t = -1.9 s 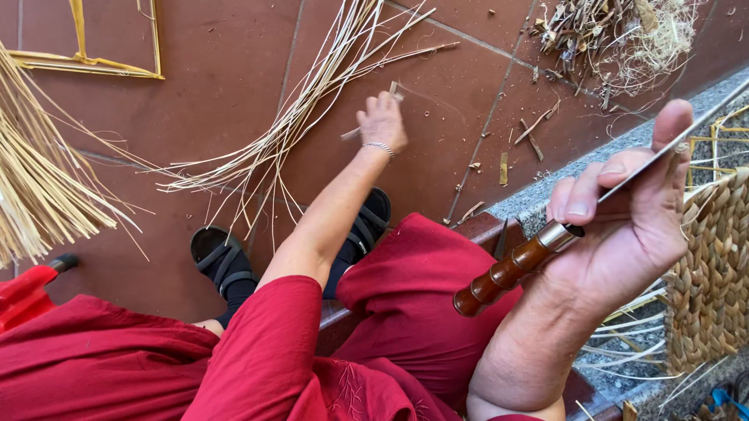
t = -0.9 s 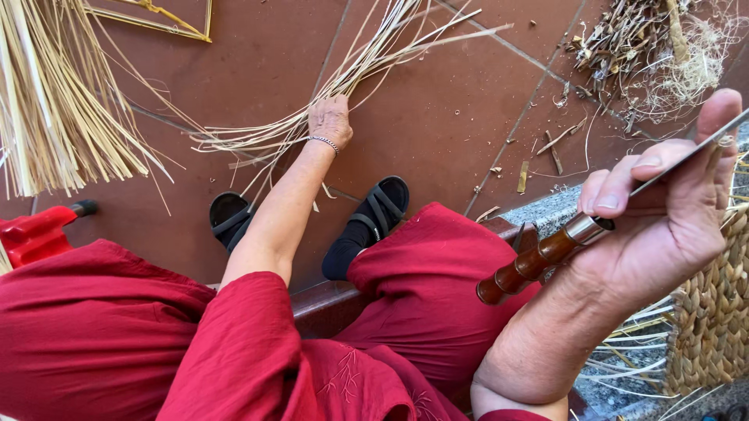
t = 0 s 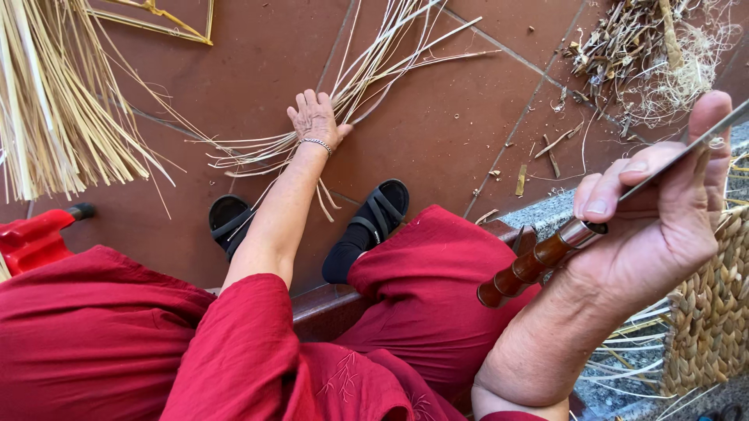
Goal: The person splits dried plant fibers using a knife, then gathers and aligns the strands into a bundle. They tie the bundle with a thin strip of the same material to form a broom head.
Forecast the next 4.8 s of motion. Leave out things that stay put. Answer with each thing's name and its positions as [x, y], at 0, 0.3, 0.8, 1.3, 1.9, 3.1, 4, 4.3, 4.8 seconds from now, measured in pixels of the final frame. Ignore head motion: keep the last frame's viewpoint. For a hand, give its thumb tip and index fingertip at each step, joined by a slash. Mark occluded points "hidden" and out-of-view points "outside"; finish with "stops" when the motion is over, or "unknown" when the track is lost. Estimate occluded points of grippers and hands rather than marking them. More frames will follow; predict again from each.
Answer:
knife with brown wooden handle: [611, 207] [609, 203] [608, 197] [607, 196] [606, 199] [606, 197] [615, 195] [616, 181] [622, 182]
loose bunch of thin pale fiber strands: [337, 108] [329, 100] [334, 101] [346, 103] [350, 101] [343, 110] [346, 107] [352, 108] [370, 106]
left hand: [346, 126]/[323, 101] [330, 102]/[326, 98] [327, 99]/[310, 91] [365, 129]/[354, 121] [351, 123]/[355, 114] [342, 121]/[341, 120] [308, 112]/[308, 109] [326, 117]/[318, 113] [381, 151]/[346, 96]
right hand: [701, 161]/[702, 124] [700, 157]/[698, 120] [693, 158]/[699, 119] [694, 153]/[698, 113] [696, 152]/[701, 116] [687, 154]/[695, 121] [703, 147]/[710, 115] [690, 134]/[703, 103] [708, 130]/[710, 100]

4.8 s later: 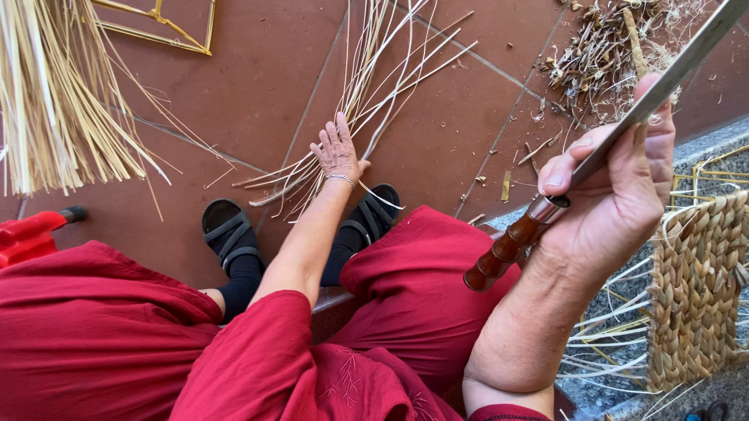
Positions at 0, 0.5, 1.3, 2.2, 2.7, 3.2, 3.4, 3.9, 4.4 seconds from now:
knife with brown wooden handle: [576, 179] [562, 187] [538, 269] outside [605, 347] [488, 300] [457, 286] [470, 331] outside
loose bunch of thin pale fiber strands: [356, 119] [333, 134] [293, 114] [267, 309] outside [114, 317] [219, 311] [323, 307] [335, 352]
left hand: [368, 163]/[334, 111] [333, 152]/[325, 146] [302, 116]/[308, 129] [287, 321]/[295, 332] outside [78, 384]/[108, 354] [204, 341]/[219, 321] [302, 332]/[311, 314] [284, 372]/[298, 350]
right hand: [643, 129]/[644, 104] [631, 131]/[633, 109] [569, 173]/[569, 131] [407, 290]/[384, 244] [657, 251]/[652, 212] [480, 262]/[481, 245] [453, 266]/[460, 255] [458, 309]/[482, 302] [497, 330]/[478, 303]

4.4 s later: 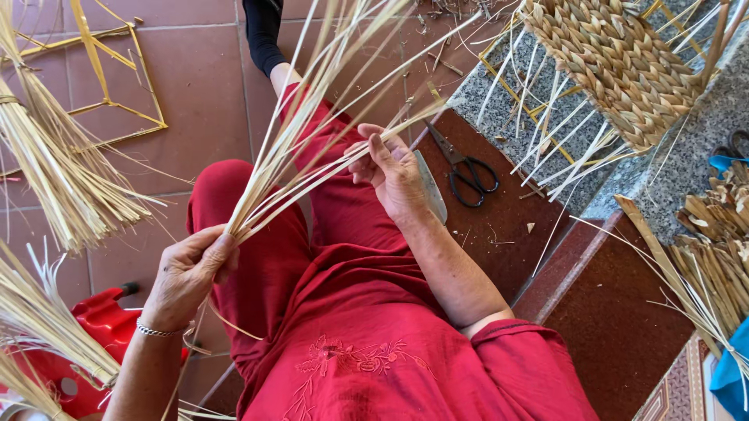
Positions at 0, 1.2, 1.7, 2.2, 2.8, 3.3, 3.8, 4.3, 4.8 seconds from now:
loose bunch of thin pale fiber strands: [255, 205] [244, 215] [260, 230] [272, 213] [258, 222] [258, 228] [246, 234] [229, 231] [229, 238]
left hand: [228, 238]/[244, 230] [227, 252]/[237, 242] [234, 265]/[226, 254] [279, 240]/[240, 186] [264, 235]/[260, 211] [269, 239]/[268, 213] [273, 232]/[273, 210] [268, 228]/[268, 207] [268, 231]/[267, 207]
right hand: [380, 141]/[363, 133] [360, 154]/[357, 136] [320, 169]/[296, 153] [275, 187]/[253, 190] [433, 30]/outside [395, 41]/[333, 36] [343, 115]/[297, 71] [358, 156]/[355, 79] [333, 123]/[335, 121]

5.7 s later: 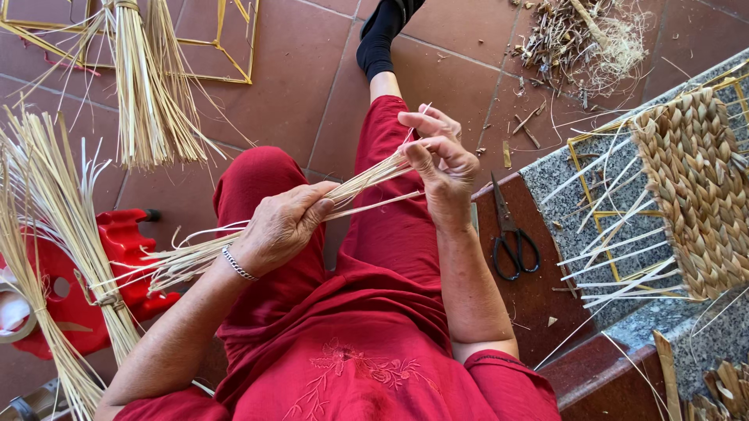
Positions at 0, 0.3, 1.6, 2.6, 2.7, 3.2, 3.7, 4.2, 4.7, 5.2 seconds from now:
loose bunch of thin pale fiber strands: [293, 214] [294, 210] [284, 56] [169, 118] [184, 116] [185, 115] [191, 134] [173, 110] [280, 101] [207, 82]
left hand: [329, 203]/[337, 186] [325, 197]/[328, 183] [348, 186]/[325, 165] [268, 135]/[280, 105] [265, 133]/[292, 108] [239, 132]/[280, 104] [246, 140]/[262, 109] [270, 87]/[299, 82] [314, 102]/[307, 94] [238, 75]/[258, 84]
right hand: [409, 149]/[406, 152] [438, 152]/[437, 137] [362, 148]/[355, 153] [263, 130]/[280, 94] [272, 128]/[275, 98] [265, 134]/[267, 105] [260, 148]/[263, 110] [306, 139]/[313, 84] [310, 143]/[305, 113] [304, 157]/[300, 138]

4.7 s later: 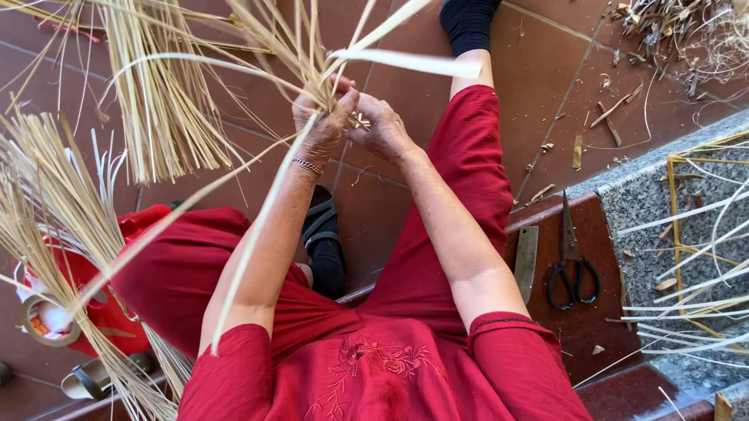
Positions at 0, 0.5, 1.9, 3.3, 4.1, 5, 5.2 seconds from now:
loose bunch of thin pale fiber strands: [318, 88] [244, 68] [202, 136] [230, 105] [231, 158] [207, 137] [221, 105]
left hand: [354, 92]/[347, 83] [274, 65]/[295, 74] [266, 137]/[305, 97] [221, 84]/[246, 66] [186, 146]/[233, 82] [192, 136]/[232, 88] [223, 96]/[268, 87]
right hand: [346, 133]/[343, 101] [338, 150]/[336, 129] [281, 117]/[292, 80] [376, 152]/[376, 146] [207, 154]/[195, 98] [241, 157]/[232, 136] [235, 136]/[224, 128]

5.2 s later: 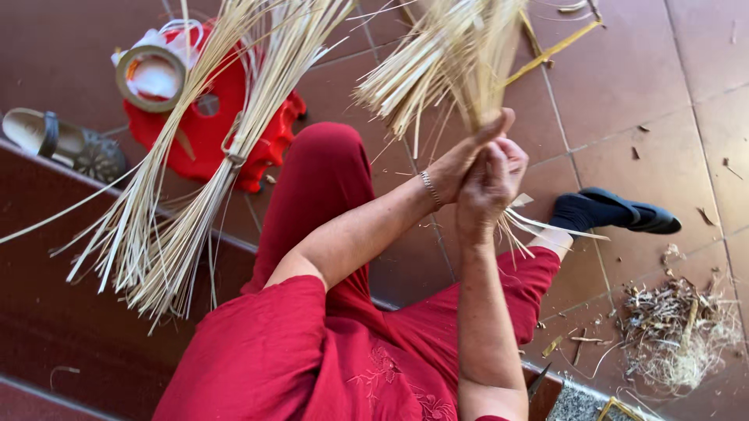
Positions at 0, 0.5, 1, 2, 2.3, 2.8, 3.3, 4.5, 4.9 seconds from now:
loose bunch of thin pale fiber strands: [486, 123] [437, 117] [462, 132] [466, 144] [463, 138] [457, 104] [528, 160] [607, 246] [589, 220]
left hand: [498, 123]/[498, 137] [433, 60]/[448, 59] [459, 101]/[495, 92] [444, 108]/[472, 87] [457, 102]/[492, 92] [443, 17]/[464, 63] [452, 38]/[460, 43] [500, 157]/[507, 154] [532, 203]/[536, 188]
right hand: [482, 150]/[482, 140] [453, 154]/[450, 150] [476, 110]/[509, 76] [438, 99]/[463, 63] [456, 101]/[484, 72] [464, 169]/[492, 140] [545, 205]/[549, 191] [605, 268]/[596, 284] [590, 241]/[578, 239]

